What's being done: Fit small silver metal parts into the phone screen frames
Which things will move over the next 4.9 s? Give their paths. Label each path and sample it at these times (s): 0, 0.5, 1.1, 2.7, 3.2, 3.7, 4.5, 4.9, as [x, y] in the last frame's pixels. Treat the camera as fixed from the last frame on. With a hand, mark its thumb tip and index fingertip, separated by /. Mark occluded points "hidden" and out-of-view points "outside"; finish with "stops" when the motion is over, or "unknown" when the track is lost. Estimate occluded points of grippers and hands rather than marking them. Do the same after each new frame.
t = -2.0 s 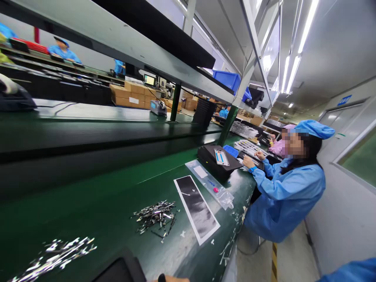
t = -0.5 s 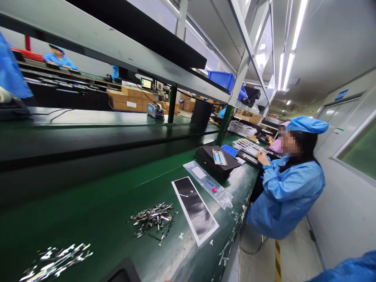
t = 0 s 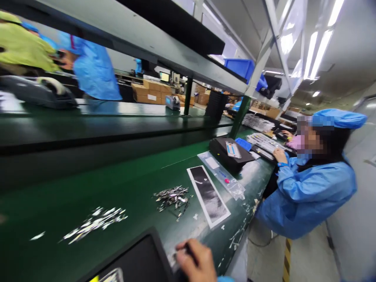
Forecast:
black tweezers: [191, 253] [207, 231] hidden hidden hidden outside outside outside
black foam tray: [132, 262] outside outside outside stops
phone screen frame with yellow tab: [110, 277] outside outside outside stops
right hand: [187, 248]/[181, 251] [197, 238]/[196, 239] [174, 214]/[178, 218] unknown

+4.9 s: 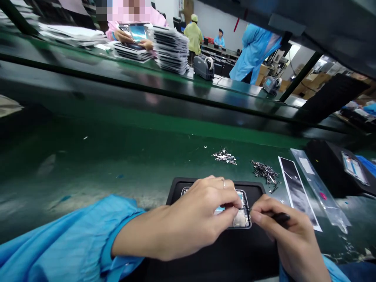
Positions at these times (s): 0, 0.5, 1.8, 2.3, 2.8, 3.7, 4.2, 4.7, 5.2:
black tweezers: [280, 219] [258, 202] hidden hidden hidden hidden hidden hidden hidden
left hand: [234, 207]/[242, 216] [228, 187]/[227, 196] [222, 176]/[219, 189] [226, 188]/[223, 197] [226, 187]/[224, 197] [223, 187]/[223, 196] [223, 191]/[223, 198] [225, 190]/[224, 195] [224, 186]/[223, 196]
right hand: [253, 211]/[252, 222] [249, 197]/[245, 198] unknown

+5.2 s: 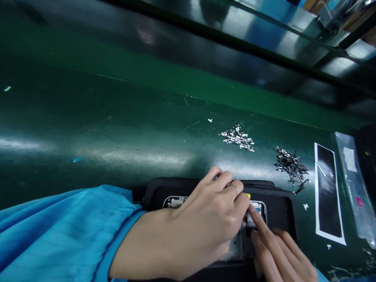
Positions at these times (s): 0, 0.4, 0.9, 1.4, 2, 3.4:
left hand: [236, 206]/[233, 222] [231, 210]/[234, 216] [243, 216]/[238, 217] [234, 198]/[228, 213] [228, 202]/[226, 211] [221, 200]/[217, 208]
right hand: [260, 243]/[249, 241] [272, 255]/[252, 243] [272, 250]/[250, 244] [265, 246]/[251, 237] [277, 250]/[251, 238] [249, 232]/[246, 241]

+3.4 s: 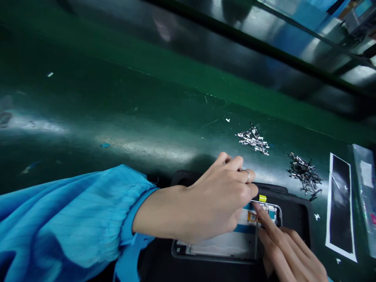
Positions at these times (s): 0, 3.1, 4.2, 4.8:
black tweezers: hidden [341, 226] [352, 235] [347, 220]
small thin metal strip: hidden [313, 205] [339, 208] [346, 210]
left hand: [238, 200]/[234, 207] [331, 208]/[319, 206] [349, 208]/[342, 211] [350, 205]/[345, 206]
right hand: [265, 234]/[258, 243] [343, 208]/[330, 202] [338, 211]/[326, 211] [338, 206]/[327, 201]

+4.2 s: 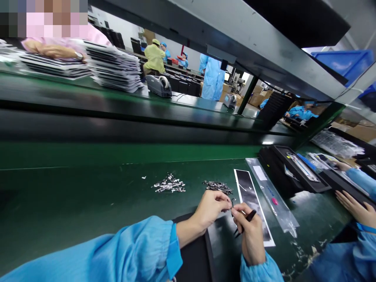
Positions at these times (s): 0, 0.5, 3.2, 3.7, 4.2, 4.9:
black tweezers: [247, 220] [246, 211] hidden outside hidden hidden
black foam tray with white label: [188, 257] [188, 257] hidden outside stops
small thin metal strip: [232, 204] [227, 204] [136, 253] hidden hidden hidden
left hand: [234, 201]/[231, 206] [228, 198]/[226, 201] [134, 253]/[131, 267] [149, 272]/outside [148, 263]/outside [143, 268]/outside
right hand: [233, 207]/[232, 212] [235, 203]/[235, 204] unknown

